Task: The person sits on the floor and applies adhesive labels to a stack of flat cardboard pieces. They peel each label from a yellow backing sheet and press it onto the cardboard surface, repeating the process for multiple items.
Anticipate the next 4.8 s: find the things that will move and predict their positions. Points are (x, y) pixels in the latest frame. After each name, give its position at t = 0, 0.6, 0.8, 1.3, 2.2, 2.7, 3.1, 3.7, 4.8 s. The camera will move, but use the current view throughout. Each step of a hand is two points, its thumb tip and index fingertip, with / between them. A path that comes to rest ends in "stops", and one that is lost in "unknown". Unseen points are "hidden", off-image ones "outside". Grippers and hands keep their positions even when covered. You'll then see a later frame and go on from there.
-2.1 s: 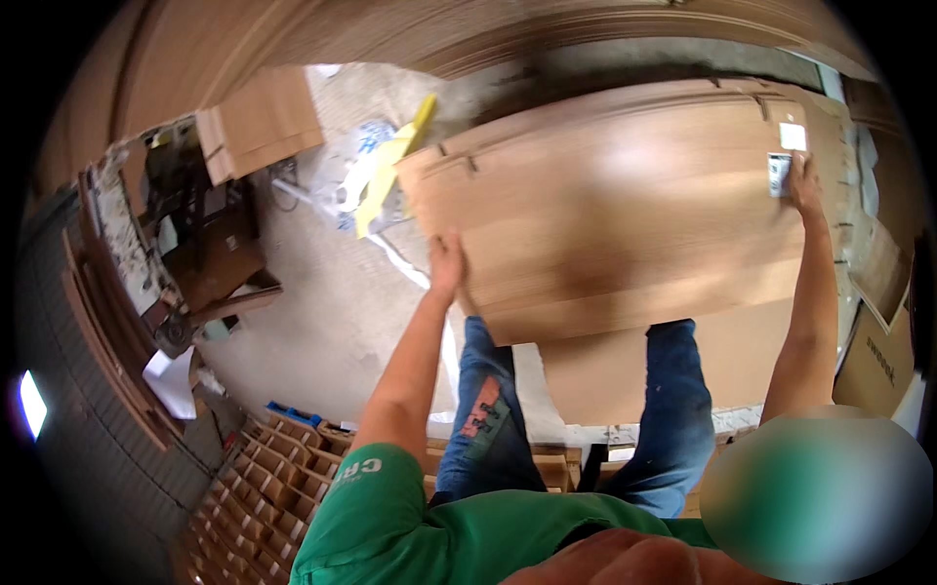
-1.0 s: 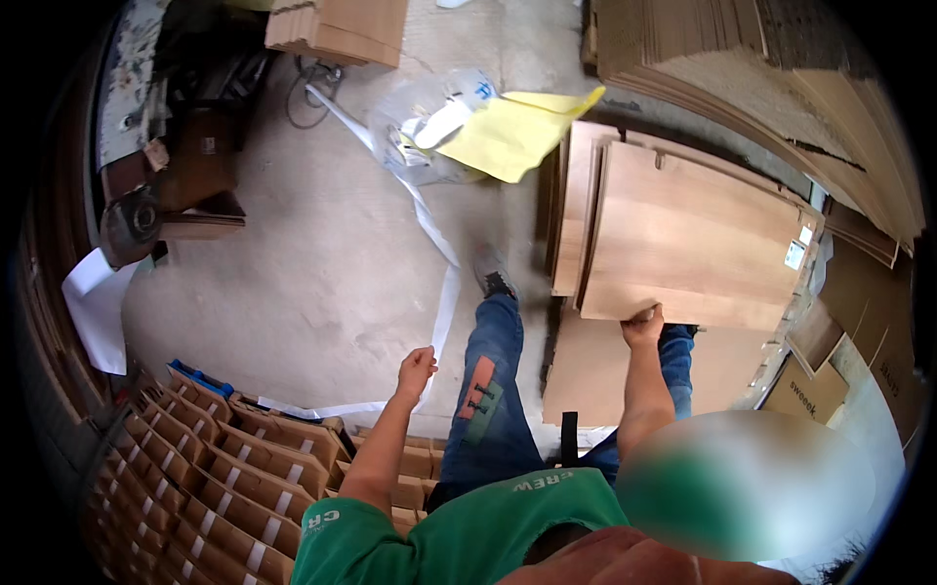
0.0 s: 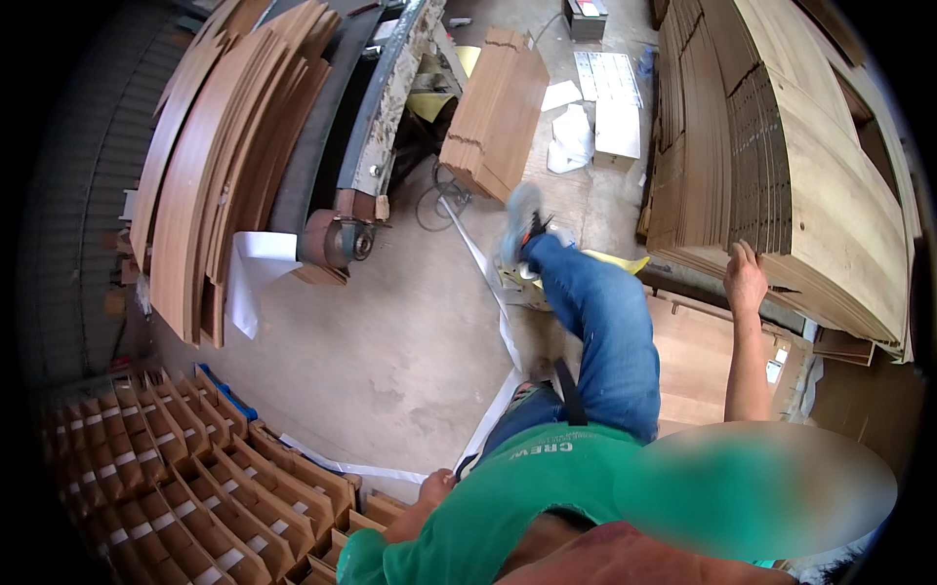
yellow-backed sheet of labels: (608, 78) (608, 78) (608, 78) (608, 78) (608, 78) (608, 78) (608, 78) (588, 72) (514, 55)
left hand: (459, 477)/(453, 476) (491, 346)/(488, 354) (494, 228)/(488, 236) (537, 175)/(527, 183) (537, 147)/(531, 148) (523, 136)/(514, 135) (527, 141)/(524, 143) (526, 125)/(523, 125) (515, 101)/(509, 104)
right hand: (734, 258)/(735, 245) (657, 176)/(657, 180) (660, 168)/(660, 174) (630, 138)/(634, 146) (595, 89)/(595, 93) (587, 119)/(584, 118) (591, 119)/(587, 115) (591, 107)/(591, 108) (556, 51)/(548, 44)

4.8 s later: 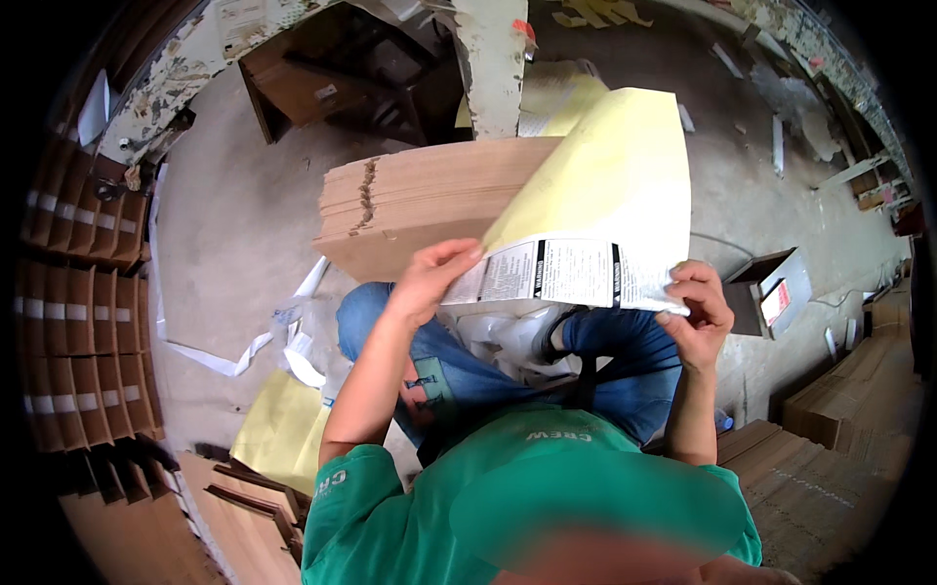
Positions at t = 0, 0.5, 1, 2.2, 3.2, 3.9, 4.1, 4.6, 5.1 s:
yellow-backed sheet of labels: (597, 212) (499, 332) (534, 312) (590, 301) (581, 291) (573, 296) (575, 296) (564, 297) (563, 291)
white warning label: hidden (412, 378) (495, 297) (580, 261) (579, 280) (571, 289) (575, 288) (564, 290) (634, 325)
white warning label: hidden (495, 395) (534, 301) (612, 281) hidden hidden hidden hidden (575, 271)
white warning label: hidden (572, 409) (575, 315) (645, 298) hidden hidden hidden hidden (603, 280)
left hand: (477, 258)/(481, 245) (412, 390)/(399, 304) (484, 276)/(478, 262) (560, 245)/(557, 217) (556, 269)/(558, 257) (544, 276)/(552, 256) (549, 273)/(556, 251) (537, 271)/(546, 255) (522, 238)/(532, 238)
right hand: (655, 321)/(669, 293) (638, 411)/(640, 364) (596, 325)/(600, 278) (610, 260)/(607, 249) (585, 281)/(584, 272) (570, 281)/(573, 273) (568, 282)/(571, 270) (561, 290)/(561, 277) (606, 321)/(610, 312)

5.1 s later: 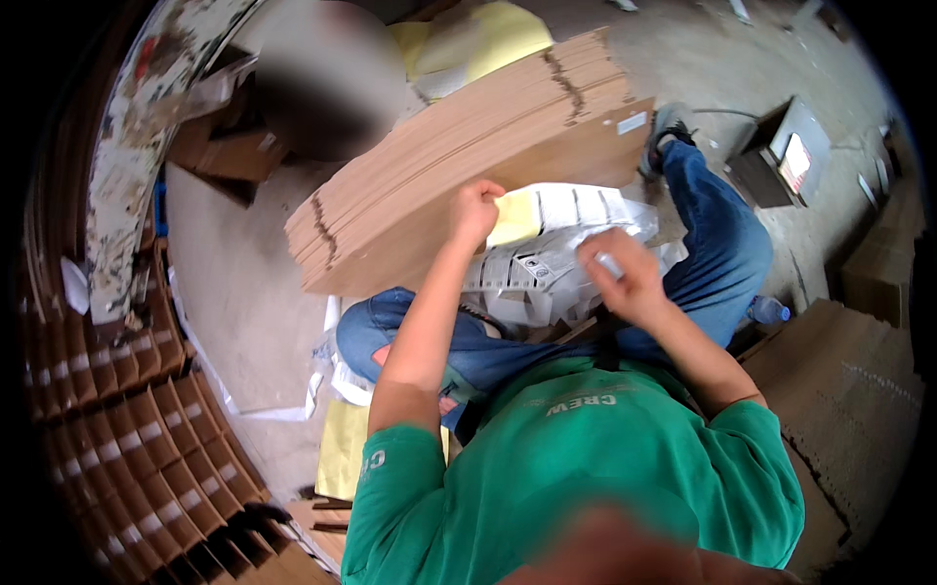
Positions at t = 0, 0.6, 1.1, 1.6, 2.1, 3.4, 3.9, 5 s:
yellow-backed sheet of labels: (545, 237) (525, 250) (527, 222) (578, 233) (448, 263) (371, 276) (407, 249) (439, 264)
white warning label: (608, 265) (620, 157) (622, 145) (624, 150) (624, 150) hidden hidden hidden
white warning label: (556, 208) hidden hidden (555, 237) (434, 251) (380, 252) (408, 244) (439, 264)
white warning label: (590, 206) hidden hidden (596, 228) (511, 226) (463, 260) (473, 249) (494, 256)
thin notched brown panel: (490, 197) (490, 197) (490, 197) (496, 200) (552, 157) (439, 314) stops
left hand: (487, 198)/(497, 193) (588, 209)/(590, 199) (581, 196)/(584, 179) (507, 252)/(508, 237) (333, 275)/(315, 260) (296, 235)/(297, 194) (355, 240)/(345, 210) (399, 264)/(389, 231)
right hand: (588, 262)/(587, 251) (629, 154)/(634, 148) (629, 138)/(639, 135) (645, 135)/(644, 131) (651, 126)/(645, 107) (375, 221)/(365, 205) (394, 201)/(395, 204) (415, 222)/(421, 239)

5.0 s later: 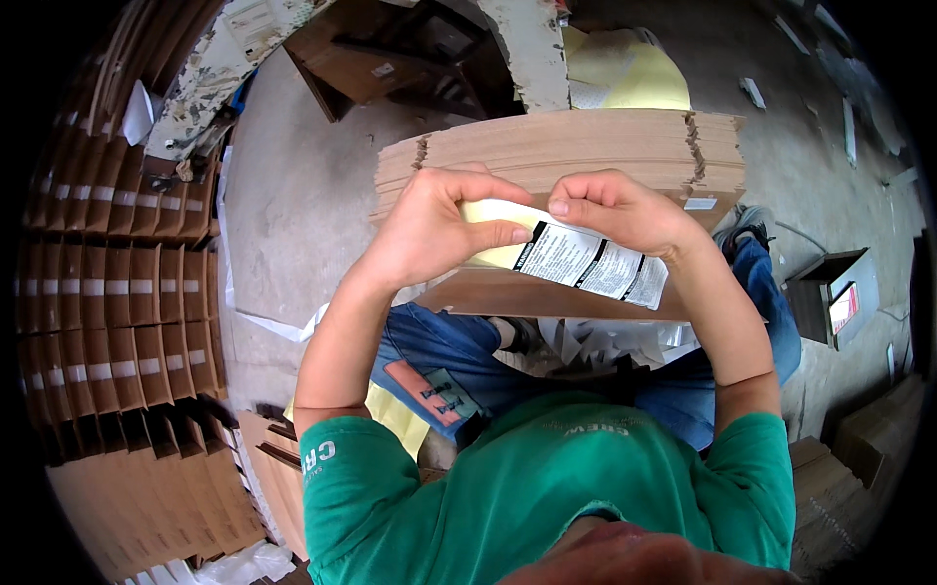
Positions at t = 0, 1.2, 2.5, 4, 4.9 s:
yellow-backed sheet of labels: (556, 254) (576, 247) (559, 242) (551, 251) (459, 144)
white warning label: (556, 254) (579, 242) (563, 238) (675, 217) hidden
thin notched brown panel: (549, 219) (549, 219) (549, 219) (549, 219) (597, 254)
left hand: (523, 237)/(525, 203) (553, 215)/(546, 206) (544, 204)/(537, 211) (615, 240)/(623, 232) (411, 102)/(436, 73)
right hand: (552, 207)/(545, 225) (578, 220)/(578, 215) (577, 233)/(570, 214) (702, 213)/(716, 220) (735, 235)/(732, 237)

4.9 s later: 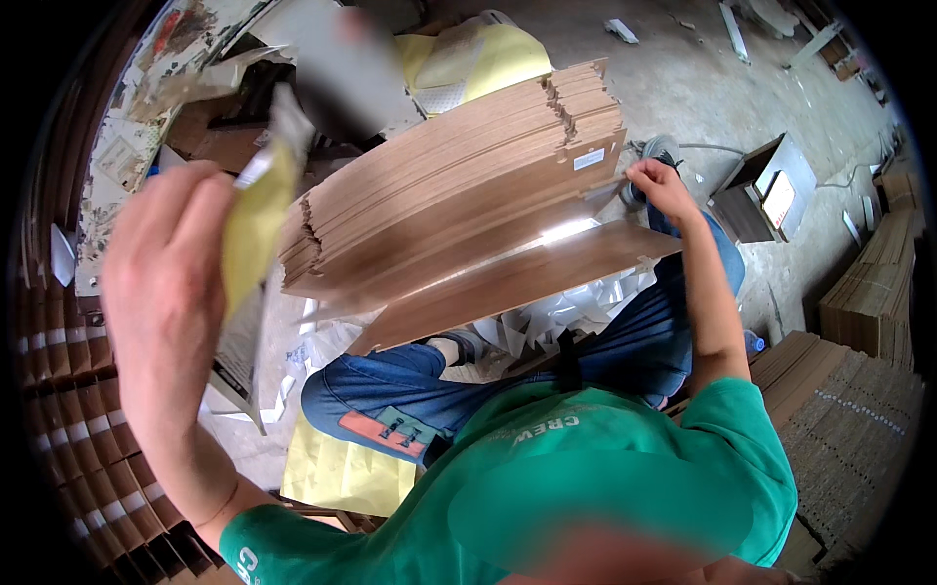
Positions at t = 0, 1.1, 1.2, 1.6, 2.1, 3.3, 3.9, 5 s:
yellow-backed sheet of labels: (261, 241) (317, 296) (307, 279) (342, 291) (401, 280) (439, 283) (451, 289) (445, 279)
white warning label: hidden (348, 276) (344, 269) (364, 301) (417, 281) (453, 280) (461, 288) (458, 275)
thin notched brown panel: (490, 252) (440, 320) stops
left hand: (212, 225)/(215, 195) (228, 264)/(223, 265) (227, 261)/(222, 266) (243, 257)/(238, 261) (361, 272)/(360, 247) (410, 275)/(405, 264) (433, 297)/(423, 256) (419, 278)/(415, 257)
right hand: (628, 173)/(627, 177) (370, 253)/(343, 216) (366, 243)/(346, 209) (373, 273)/(358, 250) (400, 252)/(393, 250) (458, 246)/(462, 246) (449, 235)/(468, 260) (532, 224)/(538, 229)

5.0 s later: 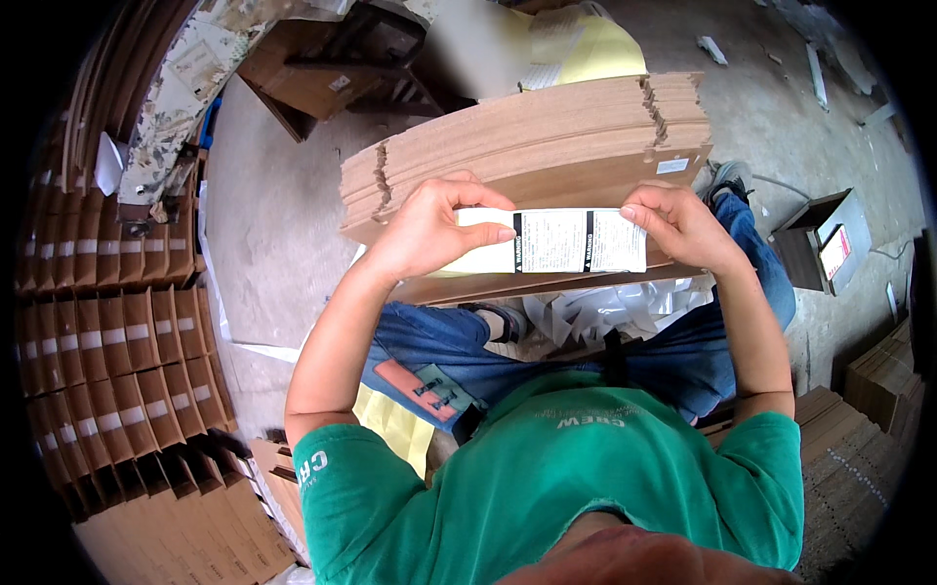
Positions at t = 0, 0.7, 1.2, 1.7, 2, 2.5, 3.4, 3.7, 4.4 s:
yellow-backed sheet of labels: (534, 243) (534, 234) (521, 222) (534, 207) (546, 204) (533, 204) (539, 217) (526, 209) (511, 158)
white warning label: (550, 241) (554, 230) (549, 221) (574, 203) (569, 203) (650, 197) (659, 187) (657, 183) hidden
thin notched brown panel: (534, 193) (534, 193) (534, 193) (534, 193) (534, 193) (534, 193) (534, 193) (566, 192) (562, 250)
left hand: (511, 235)/(510, 215) (528, 217)/(523, 214) (526, 186)/(516, 188) (553, 184)/(544, 178) (562, 179)/(543, 172) (518, 204)/(516, 201) (604, 219)/(615, 210) (492, 198)/(492, 198) (477, 146)/(480, 136)
right hand: (628, 212)/(629, 220) (562, 219)/(550, 195) (566, 233)/(557, 211) (591, 188)/(582, 168) (586, 222)/(580, 205) (671, 191)/(672, 185) (692, 182)/(699, 177) (685, 144)/(690, 150) (715, 236)/(719, 229)

